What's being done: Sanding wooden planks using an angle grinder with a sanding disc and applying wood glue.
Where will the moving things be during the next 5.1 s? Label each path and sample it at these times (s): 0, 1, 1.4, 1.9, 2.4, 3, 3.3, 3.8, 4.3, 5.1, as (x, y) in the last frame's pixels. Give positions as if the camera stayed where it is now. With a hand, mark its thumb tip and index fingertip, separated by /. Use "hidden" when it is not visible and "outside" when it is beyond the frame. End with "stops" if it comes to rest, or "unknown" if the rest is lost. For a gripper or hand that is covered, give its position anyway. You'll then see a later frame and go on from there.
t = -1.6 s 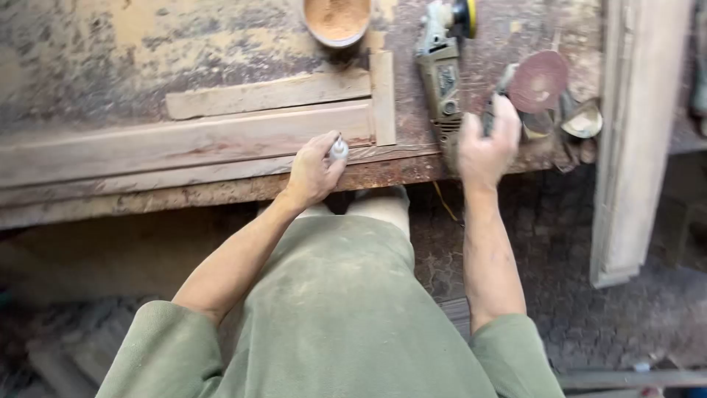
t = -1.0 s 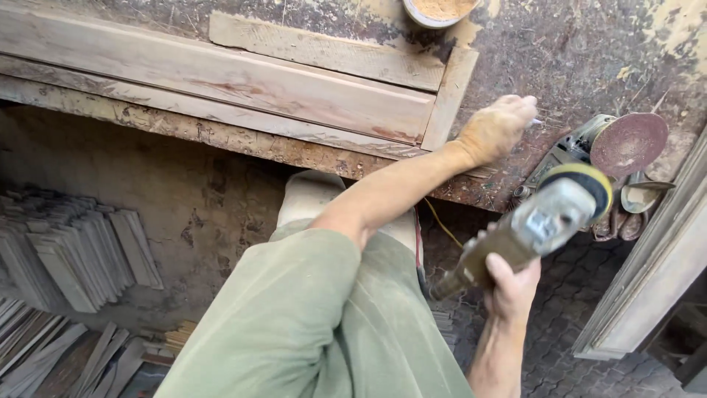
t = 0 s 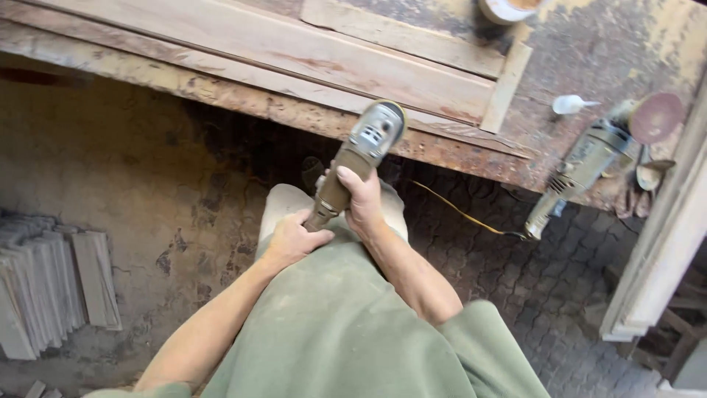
angle grinder with yellow-rimmed sanding disc: (356, 160) (441, 149) (441, 155) (431, 146) (443, 142) (326, 111) (316, 104) (279, 114) (416, 132) (156, 66)
left hand: (336, 236)/(325, 227) (418, 177)/(397, 172) (423, 182)/(403, 178) (412, 174)/(397, 178) (433, 165)/(414, 164) (305, 138)/(304, 146) (305, 134)/(298, 145) (269, 143)/(267, 151) (404, 149)/(390, 145) (135, 99)/(147, 111)
right hand: (339, 172)/(350, 160) (424, 156)/(431, 143) (422, 167)/(426, 156) (403, 161)/(408, 153) (425, 155)/(423, 147) (319, 143)/(315, 149) (314, 134)/(312, 126) (267, 133)/(277, 125) (397, 149)/(393, 161) (183, 101)/(190, 104)

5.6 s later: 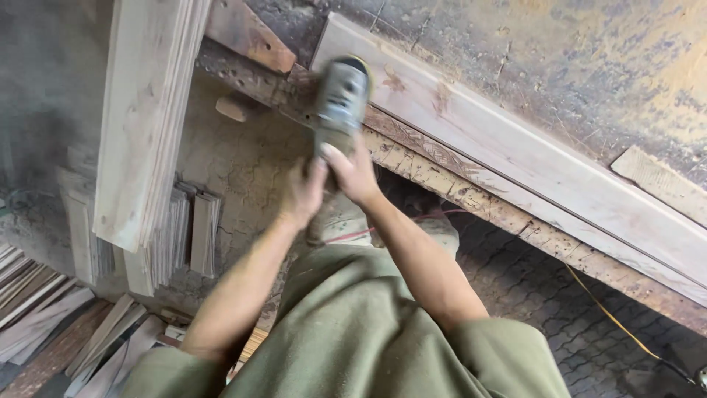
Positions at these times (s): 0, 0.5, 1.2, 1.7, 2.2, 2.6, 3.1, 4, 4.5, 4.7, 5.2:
angle grinder with yellow-rimmed sanding disc: (336, 127) (321, 115) (428, 144) (381, 126) (426, 141) (309, 99) (569, 226) (527, 212) (572, 231) (664, 284) (562, 224)
left hand: (321, 160)/(322, 167) (309, 147)/(314, 151) (405, 172)/(390, 175) (369, 158)/(366, 161) (400, 168)/(387, 172) (293, 128)/(304, 143) (572, 253)/(533, 235) (528, 242)/(501, 232) (575, 258)/(543, 243) (673, 315)/(631, 288) (551, 254)/(512, 233)
right hand: (318, 146)/(323, 133) (306, 134)/(309, 121) (404, 160)/(396, 171) (367, 143)/(372, 129) (404, 165)/(401, 172) (288, 117)/(302, 104) (553, 230)/(543, 222) (502, 217)/(506, 201) (554, 233)/(553, 220) (635, 282)/(631, 272) (544, 225)/(538, 234)

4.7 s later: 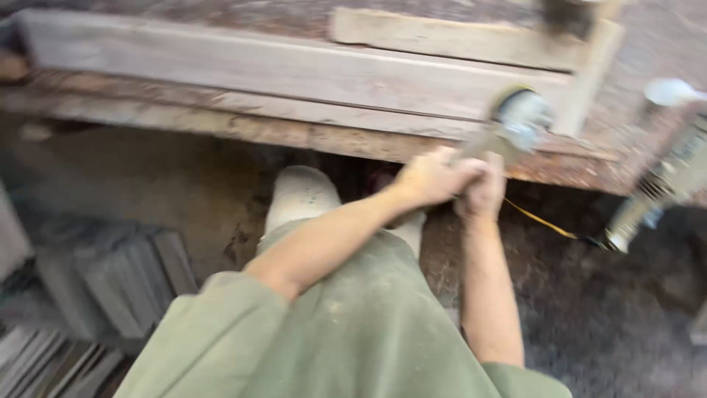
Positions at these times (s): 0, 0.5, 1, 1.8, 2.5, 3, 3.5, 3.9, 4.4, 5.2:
angle grinder with yellow-rimmed sanding disc: (495, 142) (307, 119) (17, 117) (269, 144) (25, 234) (92, 178) (101, 163) (107, 159) (136, 163) (104, 162)
long pale wooden plank: (304, 69) (304, 69) (304, 69) (304, 69) (282, 85) (268, 97) (274, 97) stops
left hand: (484, 167)/(464, 161) (282, 151)/(290, 152) outside/(50, 146) (265, 191)/(252, 162) (58, 248)/(38, 242) (118, 189)/(98, 184) (127, 173)/(110, 170) (133, 169)/(114, 165) (161, 177)/(141, 171) (135, 174)/(114, 171)
right hand: (481, 155)/(477, 145) (307, 129)/(304, 141) (15, 135)/(36, 121) (242, 182)/(255, 159) (276, 95)/(293, 74) (282, 112)/(281, 97) (287, 109)/(288, 90) stops

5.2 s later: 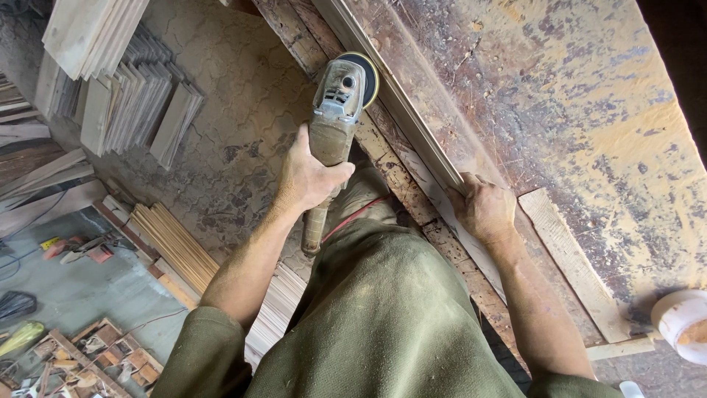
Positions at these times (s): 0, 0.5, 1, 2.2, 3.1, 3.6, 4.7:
angle grinder with yellow-rimmed sanding disc: (334, 133) (337, 136) (344, 144) (318, 156) (328, 188) (434, 304) (453, 327)
long pale wooden plank: (446, 175) (447, 178) (446, 177) (495, 149) (499, 170) (532, 233) (525, 234)
left hand: (350, 170)/(327, 138) (354, 172)/(330, 139) (360, 181)/(335, 145) (333, 194)/(315, 147) (334, 220)/(321, 184) (440, 343)/(421, 293) (461, 364)/(436, 317)
right hand: (453, 198)/(465, 188) (455, 198)/(462, 186) (454, 197)/(463, 185) (490, 144)/(519, 166) (549, 322)/(565, 335) (558, 337)/(564, 333) (579, 330)/(573, 326)

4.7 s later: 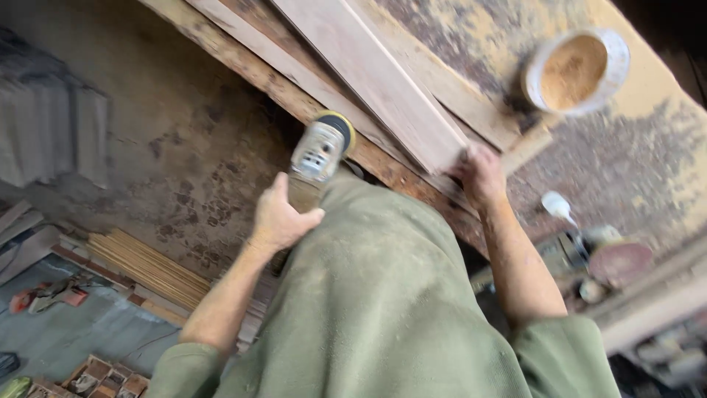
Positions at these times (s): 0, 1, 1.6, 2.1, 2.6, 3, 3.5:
angle grinder with yellow-rimmed sanding disc: (309, 179) outside (0, 242) (271, 225) (408, 216) (477, 212) (478, 213)
long pale wooden plank: (348, 50) outside outside outside outside outside outside
left hand: (327, 214)/(292, 177) (132, 229)/(59, 220) (16, 298)/(6, 246) (255, 294)/(290, 256) (258, 124)/(258, 113) outside (298, 4)/(267, 9)
right hand: (470, 146)/(468, 148) (145, 286)/(160, 246) (161, 267)/(176, 255) unknown

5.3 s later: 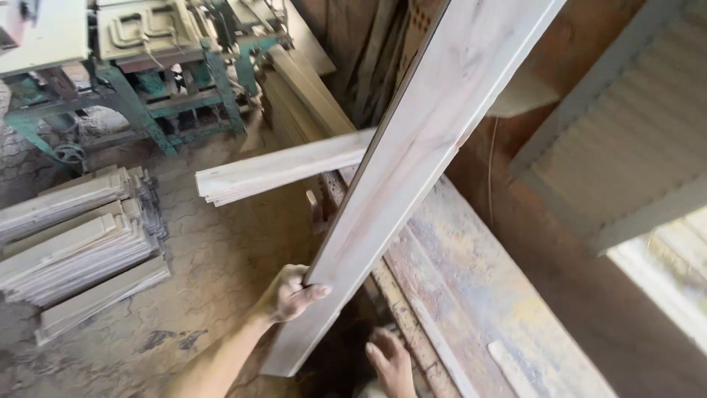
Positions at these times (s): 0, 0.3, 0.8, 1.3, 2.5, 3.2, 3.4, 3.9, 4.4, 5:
long pale wooden plank: (392, 177) (442, 256) (451, 219) (402, 142) hidden hidden hidden hidden hidden hidden
left hand: (327, 295)/(319, 301) (315, 332)/(295, 335) (357, 315)/(335, 291) (335, 214)/(326, 194) outside outside outside outside outside outside
right hand: (384, 331)/(394, 310) (384, 302)/(381, 298) (393, 252)/(387, 270) (395, 230)/(396, 222) outside outside outside outside outside outside

